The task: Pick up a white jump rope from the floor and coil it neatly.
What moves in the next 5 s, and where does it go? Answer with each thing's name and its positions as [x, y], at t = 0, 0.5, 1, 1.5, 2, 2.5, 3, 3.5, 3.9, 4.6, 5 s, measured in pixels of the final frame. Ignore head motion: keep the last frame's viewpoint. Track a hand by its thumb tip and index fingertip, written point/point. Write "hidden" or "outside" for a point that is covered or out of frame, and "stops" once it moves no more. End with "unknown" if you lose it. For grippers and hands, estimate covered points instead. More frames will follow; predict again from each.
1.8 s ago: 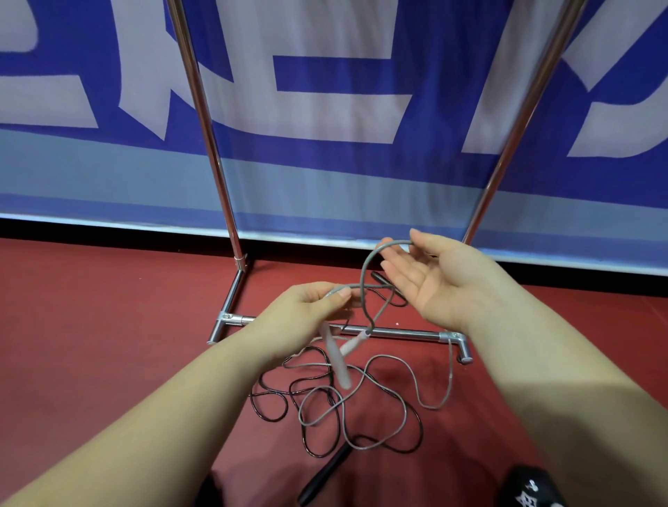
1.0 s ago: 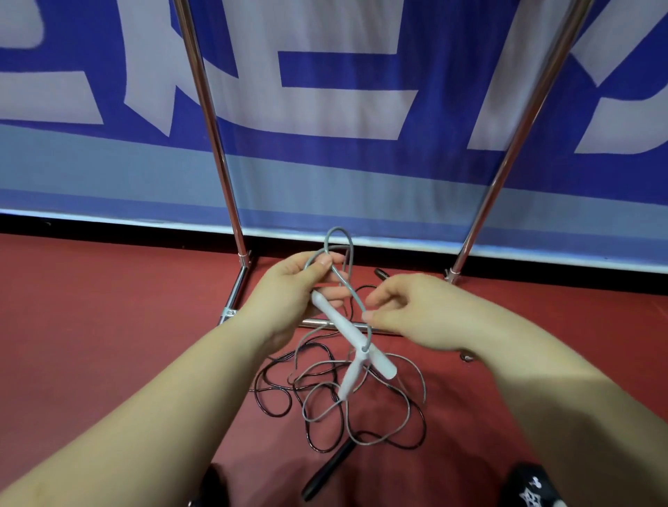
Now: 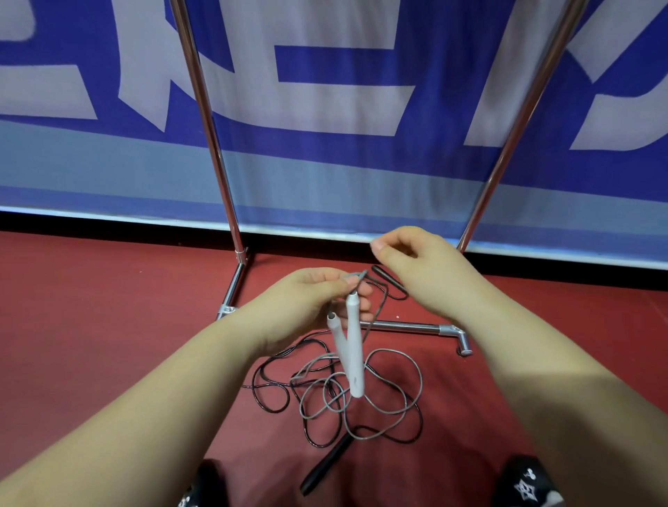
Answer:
white-handled jump rope with gray cord: [353, 343] [327, 326] [341, 279] [337, 279] [337, 286] [348, 261] [331, 228] [284, 229] [226, 235] [347, 318] [371, 368]
left hand: [357, 281]/[372, 295] [368, 294]/[365, 307] [349, 301]/[351, 296] [345, 297]/[355, 290] [367, 304]/[368, 306] [370, 301]/[366, 291] [344, 254]/[350, 264] [303, 234]/[328, 241] [258, 249]/[280, 250] [369, 316]/[336, 359] [381, 406]/[330, 411]
right hand: [368, 242]/[369, 251] [378, 215]/[383, 256] [433, 200]/[421, 230] [398, 228]/[383, 237] [382, 231]/[383, 235] [420, 207]/[417, 210] [401, 216]/[387, 241] [327, 291]/[335, 338] [329, 355]/[356, 404] [373, 305]/[395, 306] [363, 326]/[385, 321]

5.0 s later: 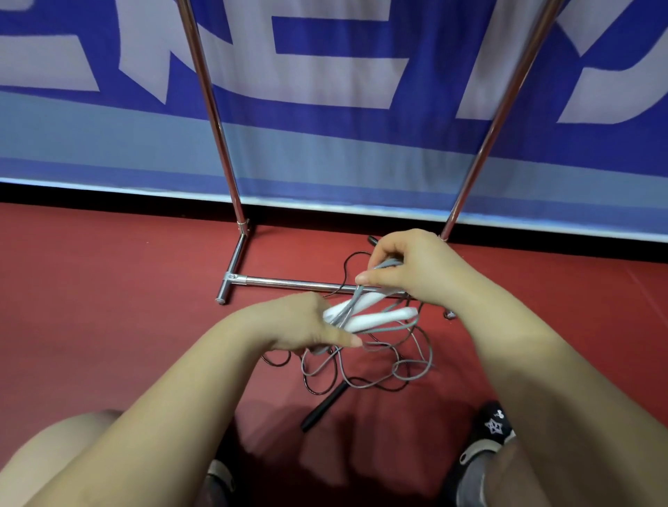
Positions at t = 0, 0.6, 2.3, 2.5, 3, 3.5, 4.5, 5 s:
white-handled jump rope with gray cord: [357, 314] [350, 256] [299, 269] [335, 295] [363, 279] [333, 225] [342, 299] [349, 255]
left hand: [365, 342]/[324, 349] [356, 286]/[364, 301] [278, 227]/[282, 254] [314, 247]/[316, 273] [326, 230]/[355, 242] [280, 201]/[311, 222] [320, 245]/[332, 261] [304, 215]/[338, 227]
right hand: [351, 279]/[370, 275] [376, 197]/[349, 223] [298, 277]/[302, 277] [314, 269]/[319, 269] [329, 247]/[322, 278] [306, 250]/[296, 271] [317, 266]/[335, 288] [324, 224]/[330, 255]

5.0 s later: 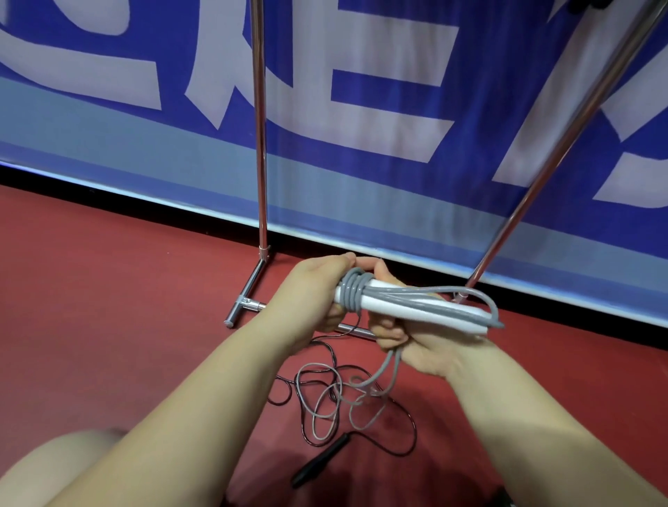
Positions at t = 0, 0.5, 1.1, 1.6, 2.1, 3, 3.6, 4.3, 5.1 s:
white-handled jump rope with gray cord: [391, 301] [333, 275] [368, 324] [397, 334] [384, 279] [337, 286] [376, 326] [387, 263] [359, 280]
left hand: [350, 253]/[383, 271] [293, 235]/[303, 262] [356, 266]/[341, 297] [374, 266]/[386, 299] [336, 243]/[349, 260] [301, 240]/[306, 268] [365, 264]/[362, 294] [343, 237]/[339, 260] [335, 234]/[337, 262]
right hand: [370, 265]/[373, 298] [330, 303]/[317, 324] [367, 307]/[366, 307] [387, 297]/[400, 324] [363, 292]/[371, 298] [329, 323]/[331, 344] [374, 313]/[381, 322] [391, 272]/[382, 275] [374, 290]/[384, 284]

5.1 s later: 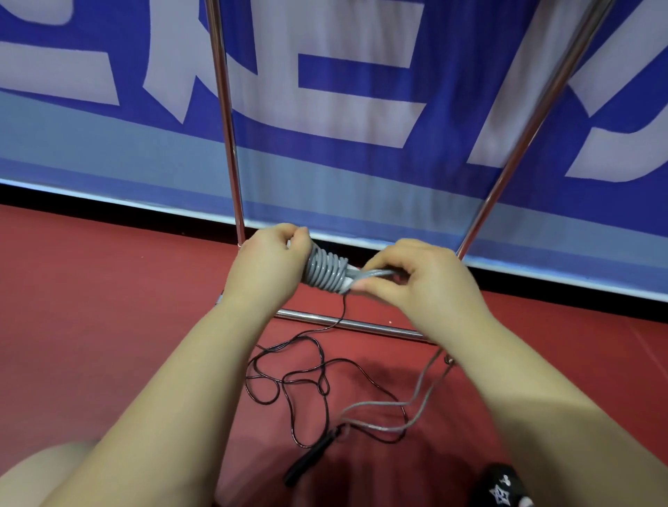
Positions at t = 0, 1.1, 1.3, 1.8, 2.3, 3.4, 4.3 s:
white-handled jump rope with gray cord: [332, 272] [330, 232] [333, 238] [352, 238] [337, 251] [323, 272] [373, 320]
left hand: [305, 226]/[309, 254] [293, 246]/[295, 256] [271, 214]/[295, 244] [320, 210]/[335, 256] [361, 288]/[356, 241] [336, 292]/[315, 249] [373, 355]/[386, 296]
right hand: [347, 281]/[357, 274] [339, 227]/[324, 234] [346, 230]/[339, 252] [371, 220]/[378, 249] [345, 247]/[336, 261] [361, 263]/[362, 266] [381, 294]/[388, 314]

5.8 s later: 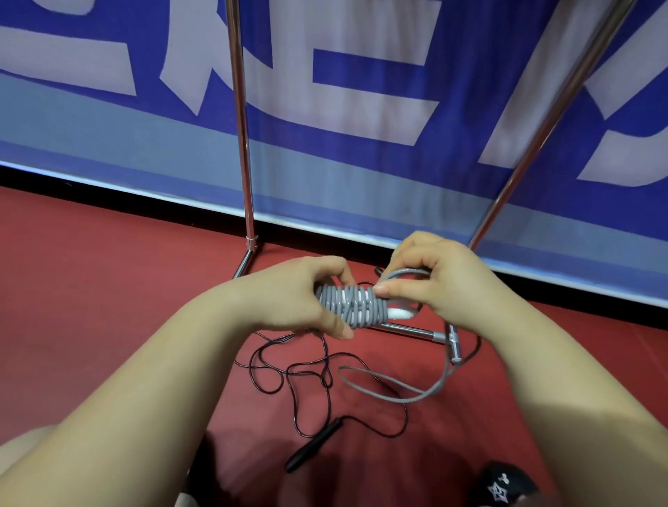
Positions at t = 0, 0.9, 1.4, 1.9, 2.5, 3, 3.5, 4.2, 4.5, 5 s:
white-handled jump rope with gray cord: [353, 306] [377, 267] [322, 231] [364, 287] [388, 269] [334, 225] [325, 250] [389, 282] [337, 231] [316, 241]
left hand: [356, 337]/[355, 298] [376, 319]/[373, 269] [341, 254]/[319, 228] [371, 323]/[367, 277] [388, 315]/[387, 268] [350, 243]/[333, 222] [334, 274]/[317, 243] [380, 320]/[389, 277] [347, 254]/[338, 233] [332, 262]/[312, 235]
right hand: [369, 291]/[377, 287] [396, 233]/[400, 251] [377, 249]/[371, 260] [395, 249]/[403, 258] [410, 234]/[402, 246] [389, 246]/[365, 245] [343, 292]/[335, 270] [394, 241]/[388, 255] [381, 255]/[365, 256] [393, 256]/[399, 281]

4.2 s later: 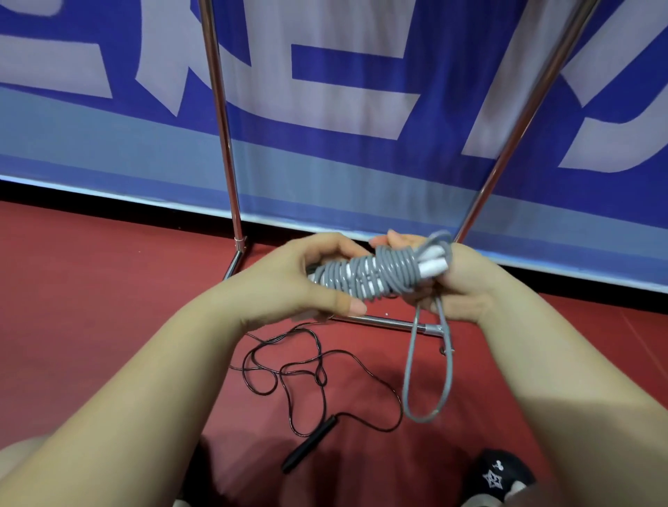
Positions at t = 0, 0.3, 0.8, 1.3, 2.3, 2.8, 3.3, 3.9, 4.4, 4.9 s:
white-handled jump rope with gray cord: [371, 277] [318, 228] [298, 239] [353, 329] [359, 247] [339, 238] [308, 276] [311, 273] [315, 268] [315, 275]
left hand: [362, 315]/[370, 272] [329, 250]/[319, 229] [315, 260]/[294, 232] [349, 356]/[355, 321] [354, 259]/[361, 245] [346, 263]/[336, 221] [322, 191]/[359, 267] [342, 181]/[362, 251] [314, 191]/[343, 226] [317, 201]/[344, 236]
right hand: [374, 236]/[369, 250] [363, 250]/[347, 252] [375, 250]/[382, 276] [375, 271]/[377, 282] [404, 202]/[359, 218] [367, 215]/[370, 242] [327, 223]/[313, 246] [320, 219]/[318, 231] [343, 217]/[345, 252] [364, 198]/[348, 207]

